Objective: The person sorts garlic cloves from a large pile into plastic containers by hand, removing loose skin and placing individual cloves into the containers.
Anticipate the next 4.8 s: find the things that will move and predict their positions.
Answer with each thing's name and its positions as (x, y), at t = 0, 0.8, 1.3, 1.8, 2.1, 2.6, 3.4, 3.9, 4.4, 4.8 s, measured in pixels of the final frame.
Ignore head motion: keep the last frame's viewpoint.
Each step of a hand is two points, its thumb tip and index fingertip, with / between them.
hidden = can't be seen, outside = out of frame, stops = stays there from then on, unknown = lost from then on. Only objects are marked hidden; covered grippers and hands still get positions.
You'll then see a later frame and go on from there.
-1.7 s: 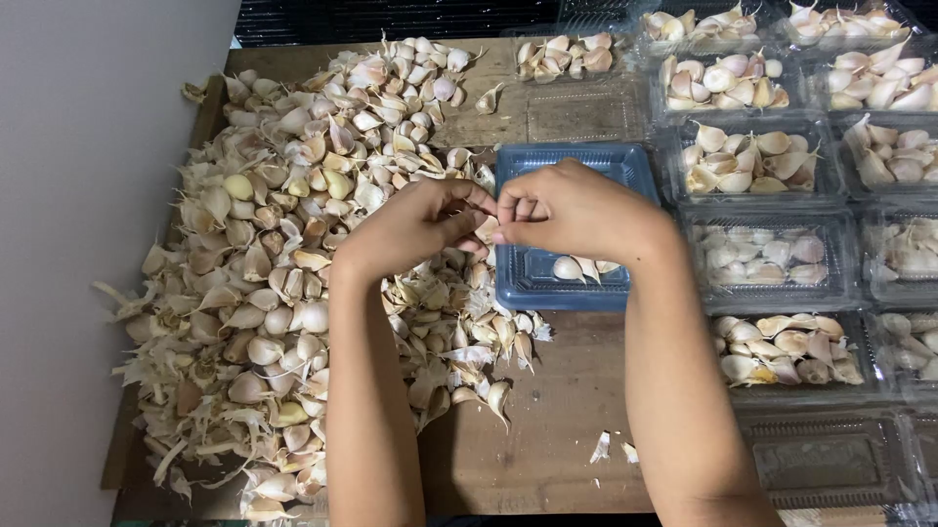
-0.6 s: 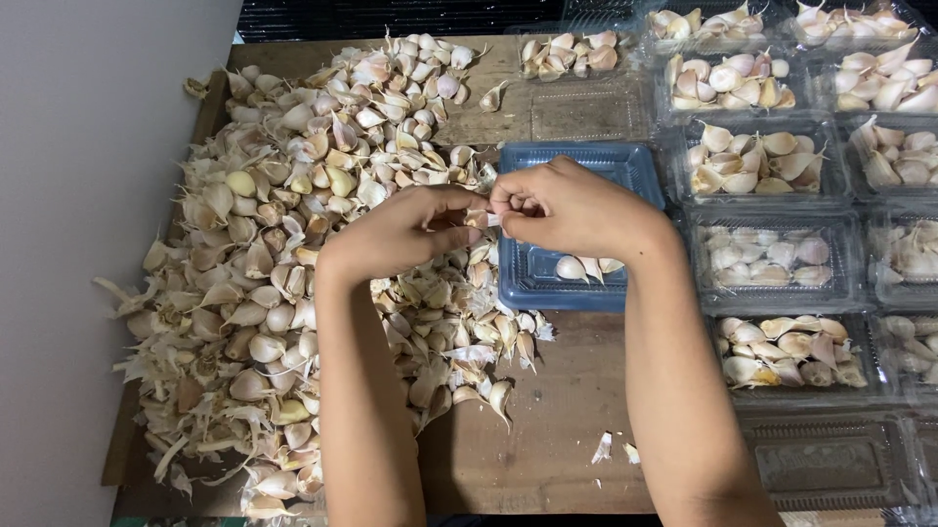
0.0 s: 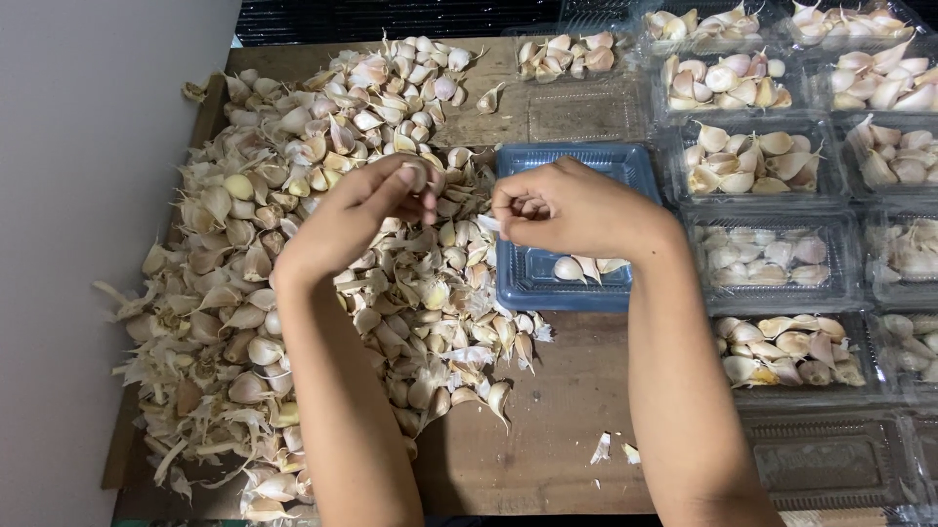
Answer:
cream garlic clove: (415, 177) (444, 226) (444, 230) (443, 228) (448, 228) (448, 230) (446, 229) (451, 228) (453, 233) (499, 241)
left hand: (420, 175)/(445, 190) (459, 261)/(454, 219) (464, 263)/(451, 228) (464, 260)/(447, 227) (468, 261)/(448, 227) (468, 264)/(446, 231) (468, 262)/(447, 228) (469, 263)/(450, 226) (470, 267)/(452, 229) (537, 273)/(528, 250)
right hand: (513, 233)/(515, 244) (469, 227)/(462, 233) (472, 228)/(466, 241) (475, 230)/(467, 237) (476, 234)/(479, 244) (475, 236)/(482, 246) (474, 235)/(479, 247) (476, 235)/(483, 244) (473, 238)/(483, 247) (535, 221)/(549, 234)

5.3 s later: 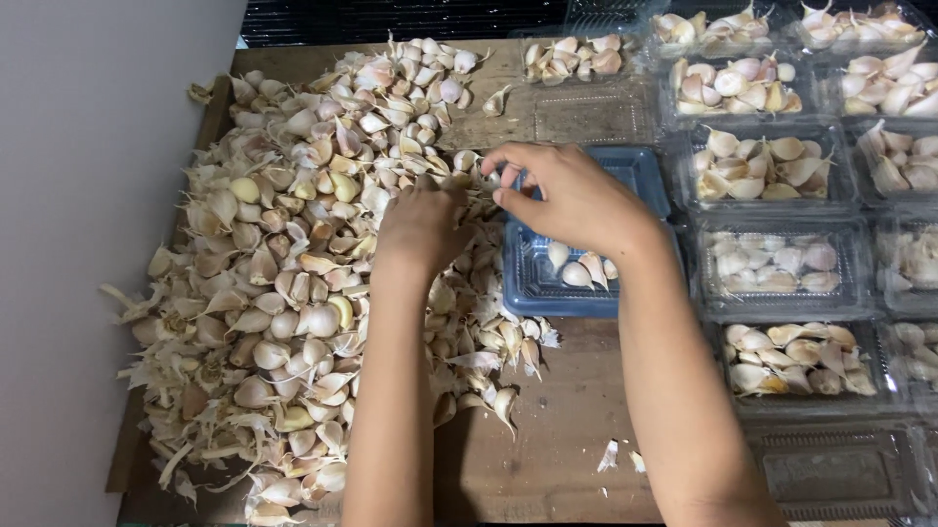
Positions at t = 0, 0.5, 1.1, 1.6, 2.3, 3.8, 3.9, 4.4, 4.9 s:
pinkish garlic clove with a thin tail: (495, 102) (476, 67) (442, 119) (412, 162) (467, 214) (507, 394) stops
large pointed white garlic clove: hidden hidden hidden hidden hidden hidden (470, 222) (486, 224) (477, 194)
left hand: (475, 239)/(467, 214) (417, 255)/(429, 209) (432, 257)/(434, 218) (422, 246)/(402, 227) (398, 249)/(409, 239) (412, 248)/(432, 227) (422, 246)/(436, 223) (440, 258)/(449, 218) (478, 222)/(464, 209)
right hand: (505, 201)/(485, 174) (499, 133)/(457, 68) (463, 139)/(447, 102) (419, 178)/(414, 181) (477, 234)/(431, 224) (481, 258)/(468, 256) (483, 241)/(450, 220) (501, 250)/(457, 224) (468, 226)/(449, 174)

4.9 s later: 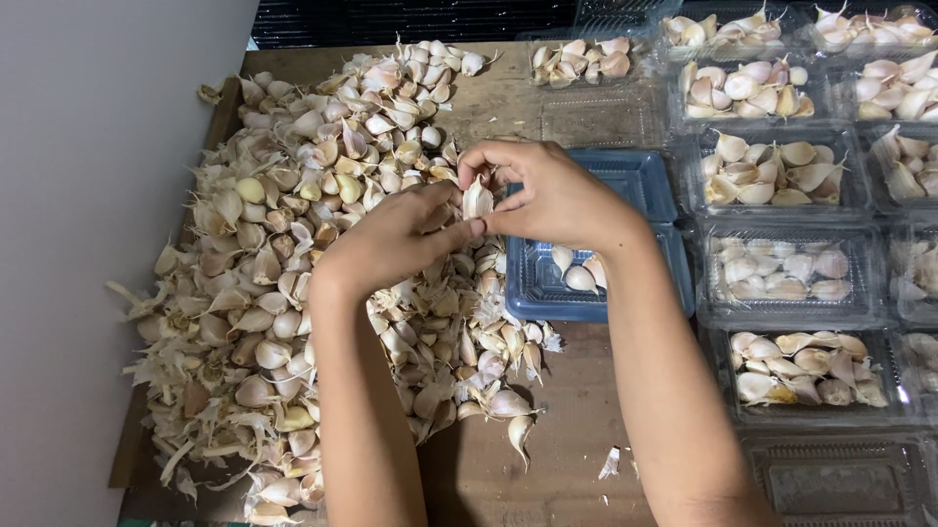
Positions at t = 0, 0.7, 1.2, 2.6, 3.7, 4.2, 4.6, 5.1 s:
large pointed white garlic clove: (476, 202) (461, 193) (469, 181) (489, 218) (536, 250) stops
plump ivory garlic clove: hidden hidden hidden (422, 194) (458, 204) (452, 199) (444, 203) (436, 204)
left hand: (478, 230)/(465, 216) (472, 224)/(453, 200) (474, 215)/(462, 197) (440, 205)/(450, 211) (464, 237)/(478, 136) (466, 216)/(477, 139) (449, 239)/(456, 177) (449, 239)/(450, 198)
right hand: (468, 234)/(449, 181) (484, 180)/(470, 176) (493, 164)/(479, 162) (497, 190)/(489, 194) (487, 204)/(468, 178) (489, 176)/(466, 170) (491, 167)/(473, 158) (481, 184)/(469, 179)

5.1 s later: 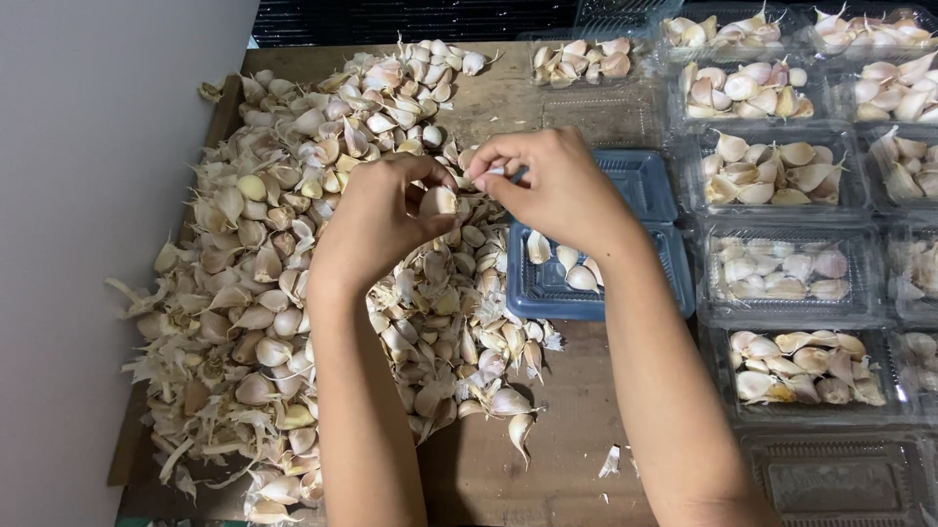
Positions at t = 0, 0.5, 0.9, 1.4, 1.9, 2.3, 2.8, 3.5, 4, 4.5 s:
plump ivory garlic clove: (438, 202) (448, 202) (451, 197) (455, 192) (457, 186) (456, 185) (454, 183) (469, 177) (460, 187) (477, 205)
left hand: (451, 237)/(452, 197) (459, 233)/(465, 177) (455, 233)/(463, 167) (458, 217)/(464, 183) (467, 207)/(473, 169) (452, 183)/(474, 144) (456, 190)/(474, 142) (452, 198)/(471, 172) (472, 195)/(475, 145) (492, 220)/(498, 206)
right hand: (484, 182)/(472, 177) (475, 201)/(460, 204) (481, 182)/(464, 183) (480, 205)/(466, 203) (491, 180)/(469, 168) (479, 177)/(462, 172) (478, 182)/(461, 175) (490, 187)/(475, 194) (475, 202)/(462, 184) (509, 227)/(501, 237)

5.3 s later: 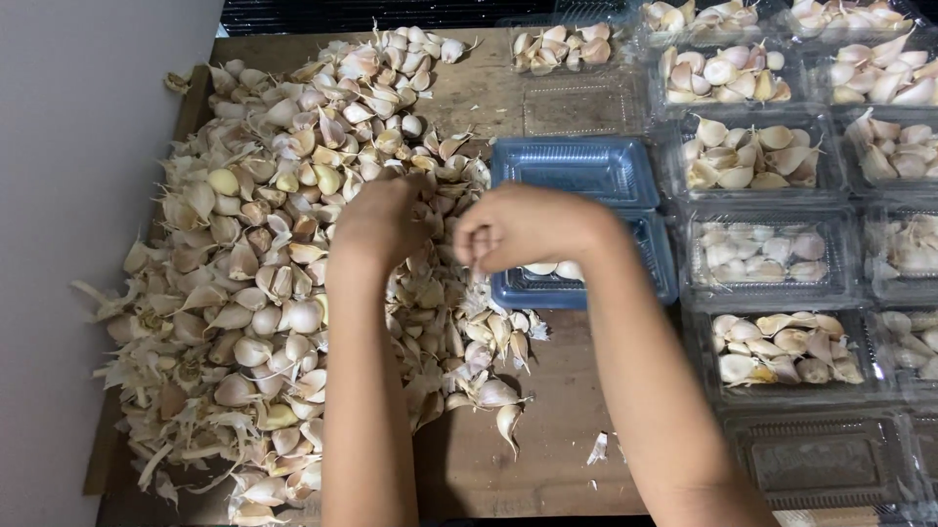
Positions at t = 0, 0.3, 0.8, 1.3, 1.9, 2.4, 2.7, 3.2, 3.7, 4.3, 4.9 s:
white and tan garlic clove: hidden hidden hidden hidden (444, 223) (447, 206) (434, 206) (519, 243) stops
pale pink garlic clove: hidden hidden hidden hidden hidden hidden hidden hidden hidden (429, 222) (439, 199)
left hand: (425, 242)/(430, 205) (420, 275)/(413, 204) (399, 245)/(410, 232) (395, 270)/(398, 249) (434, 247)/(423, 232) (408, 243)/(417, 229) (408, 271)/(417, 240) (402, 261)/(410, 242) (402, 262)/(410, 245) (429, 229)/(429, 221) (440, 213)/(447, 205)
right hand: (485, 271)/(465, 270) (456, 260)/(431, 224) (452, 250)/(426, 229) (453, 281)/(442, 269) (453, 242)/(425, 206) (445, 224)/(412, 191) (434, 217)/(413, 204) (514, 216)/(526, 233) (528, 258)/(531, 239) (459, 222)/(445, 198) (463, 192)/(454, 202)

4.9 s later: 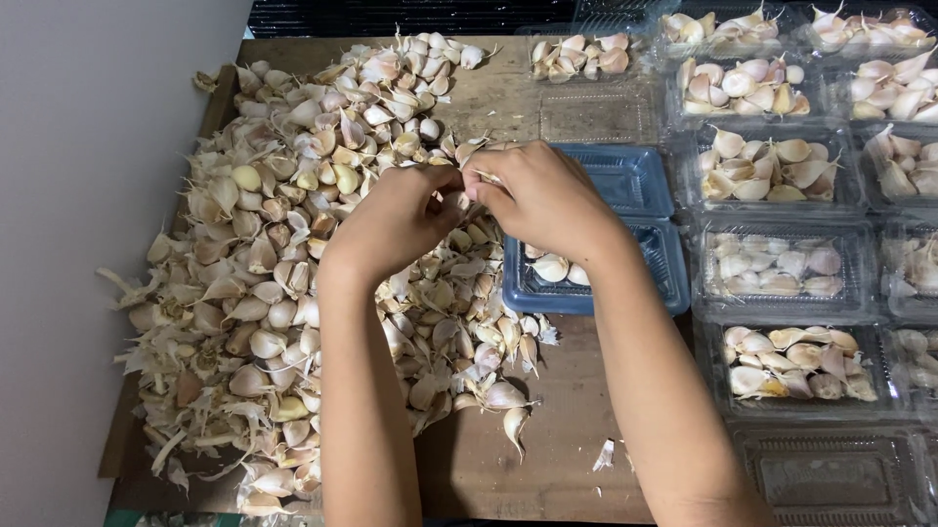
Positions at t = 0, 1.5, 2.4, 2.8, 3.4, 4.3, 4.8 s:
pale pink garlic clove: (456, 201) (451, 183) (451, 177) (444, 182) (463, 190) (446, 197) (459, 195)
left hand: (457, 215)/(464, 206) (456, 208)/(447, 178) (453, 197)/(462, 170) (453, 196)/(463, 176) (459, 213)/(472, 180) (446, 215)/(451, 193) (468, 222)/(465, 197)
right hand: (480, 194)/(471, 204) (478, 193)/(494, 204) (479, 188)/(452, 178) (462, 191)/(445, 174) (472, 170)/(465, 176) (471, 202)/(454, 179) (475, 187)/(453, 180)

